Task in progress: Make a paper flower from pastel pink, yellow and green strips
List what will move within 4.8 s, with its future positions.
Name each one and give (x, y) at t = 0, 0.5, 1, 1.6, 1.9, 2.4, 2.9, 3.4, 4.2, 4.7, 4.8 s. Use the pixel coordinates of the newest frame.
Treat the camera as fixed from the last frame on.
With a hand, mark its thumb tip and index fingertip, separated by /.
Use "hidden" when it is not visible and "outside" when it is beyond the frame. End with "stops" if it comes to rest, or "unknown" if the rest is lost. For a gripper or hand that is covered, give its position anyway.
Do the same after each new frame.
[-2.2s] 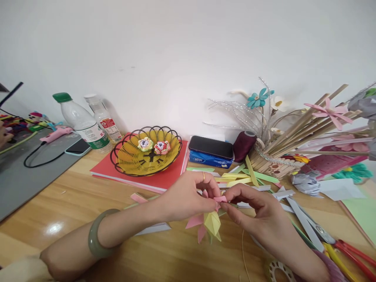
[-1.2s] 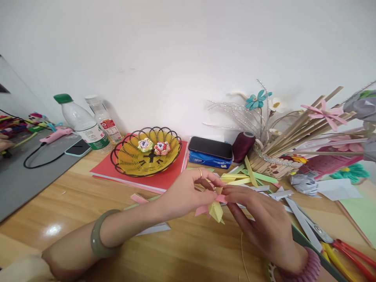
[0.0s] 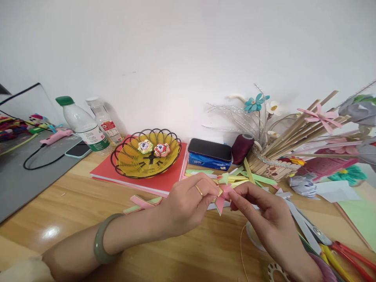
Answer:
pink, yellow and green paper flower: (224, 193) (226, 193) (227, 193) (229, 187) (229, 186) (230, 183) (232, 190) (219, 185) (220, 194) (224, 207) (224, 206)
left hand: (214, 195)/(221, 204) (211, 190)/(215, 195) (210, 188)/(213, 193) (215, 198)/(220, 207) (220, 209)/(216, 221) (211, 209)/(229, 201) (212, 210)/(213, 213) (211, 193)/(218, 193) (211, 180)/(211, 182) (214, 188)/(211, 186) (215, 189)/(212, 186)
right hand: (230, 193)/(227, 207) (233, 190)/(236, 208) (237, 189)/(239, 204) (239, 195)/(240, 180) (242, 194)/(236, 189) (247, 200)/(243, 194) (241, 195)/(239, 196) (225, 194)/(227, 197) (226, 191)/(234, 206) (231, 188)/(226, 185) (227, 192)/(223, 190)

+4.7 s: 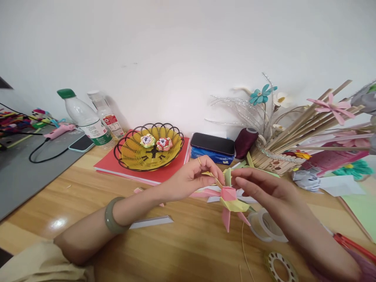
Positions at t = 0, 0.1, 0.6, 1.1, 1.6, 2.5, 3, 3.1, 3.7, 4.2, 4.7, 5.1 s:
pink, yellow and green paper flower: (229, 198) (229, 197) (224, 197) (223, 193) (228, 189) (227, 190) (228, 191) (228, 190) (228, 191) (228, 192) (229, 192) (224, 190)
left hand: (218, 180)/(215, 178) (219, 181)/(216, 178) (224, 190)/(221, 186) (225, 193)/(225, 189) (229, 197)/(228, 188) (225, 190)/(229, 189) (224, 191)/(229, 188) (226, 191)/(229, 189) (225, 193)/(228, 190) (226, 192)/(229, 193) (225, 190)/(228, 192) (223, 194)/(221, 192)
right hand: (236, 180)/(230, 178) (231, 184)/(227, 183) (228, 187)/(226, 185) (232, 197)/(226, 185) (236, 194)/(231, 185) (236, 197)/(231, 188) (236, 198)/(233, 190) (236, 200)/(231, 191) (236, 196)/(234, 194) (236, 198)/(235, 195) (239, 196)/(236, 203) (233, 193)/(239, 202)

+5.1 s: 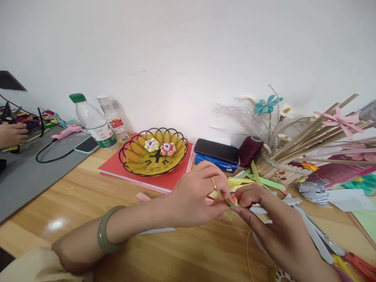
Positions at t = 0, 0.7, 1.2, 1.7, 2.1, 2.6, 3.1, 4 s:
pink, yellow and green paper flower: (229, 201) (228, 220) (228, 223) (227, 222) (227, 221) (227, 221) (225, 218) (225, 218)
left hand: (228, 204)/(226, 203) (236, 215)/(224, 199) (228, 215)/(225, 206) (228, 215)/(227, 208) (227, 213)/(225, 202) (228, 215)/(225, 202) (223, 212)/(222, 203) (221, 205)/(221, 204)
right hand: (238, 204)/(245, 214) (230, 207)/(236, 206) (229, 208)/(235, 209) (228, 211)/(235, 211) (227, 212)/(233, 208) (230, 211)/(235, 210) (230, 206)/(234, 210) (232, 207)/(232, 209)

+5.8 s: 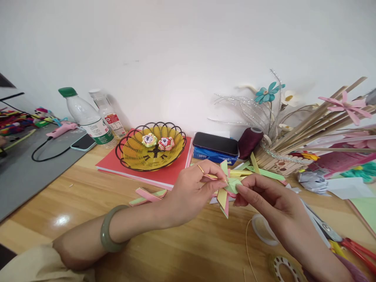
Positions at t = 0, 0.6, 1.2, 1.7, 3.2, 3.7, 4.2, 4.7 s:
pink, yellow and green paper flower: (228, 187) (235, 194) (235, 187) (229, 188) (223, 198) (220, 192) (225, 191) (228, 187)
left hand: (227, 181)/(224, 183) (229, 184)/(226, 186) (222, 171)/(217, 171) (218, 169)/(214, 172) (224, 198)/(228, 193) (234, 191)/(223, 175) (227, 191)/(227, 183) (226, 190)/(225, 181)
right hand: (236, 186)/(237, 199) (241, 185)/(243, 198) (257, 174)/(261, 192) (245, 181)/(237, 175) (238, 197)/(227, 176) (236, 184)/(232, 176) (234, 189)/(227, 176) (236, 195)/(230, 183)

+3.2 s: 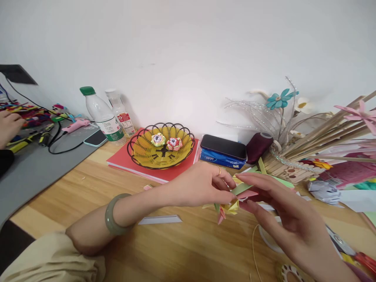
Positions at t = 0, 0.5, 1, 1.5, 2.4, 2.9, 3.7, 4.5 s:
pink, yellow and green paper flower: (233, 200) (230, 194) (234, 194) (238, 190) (242, 202) (244, 204) (244, 204) (239, 206)
left hand: (234, 200)/(238, 196) (245, 194)/(233, 177) (236, 194)/(236, 186) (235, 192)/(235, 184) (247, 201)/(237, 194) (248, 203)/(243, 201) (245, 200)/(244, 198) (239, 201)/(234, 196)
right hand: (248, 200)/(238, 179) (247, 187)/(241, 179) (244, 192)/(236, 179) (246, 198)/(240, 186) (248, 198)/(251, 203) (252, 206)/(250, 202) (252, 203)/(249, 203) (245, 202)/(243, 200)

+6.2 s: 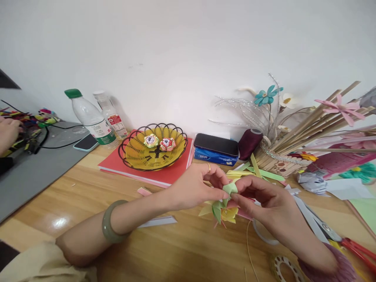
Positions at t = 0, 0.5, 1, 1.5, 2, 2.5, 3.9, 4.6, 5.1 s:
pink, yellow and green paper flower: (225, 203) (224, 204) (224, 203) (227, 203) (227, 184) (228, 178) (229, 185) stops
left hand: (229, 198)/(226, 189) (228, 193)/(225, 189) (220, 190)/(220, 191) (223, 191)/(225, 200) (228, 180)/(220, 177) (231, 184)/(228, 178) (226, 171)/(220, 174) (229, 177)/(228, 178) (229, 203)/(246, 175)
right hand: (229, 193)/(233, 197) (231, 196)/(233, 197) (232, 195)/(231, 195) (235, 193)/(232, 190) (244, 187)/(242, 183) (233, 184)/(232, 191) (243, 181)/(249, 199) (235, 190)/(236, 182) (240, 187)/(232, 180)

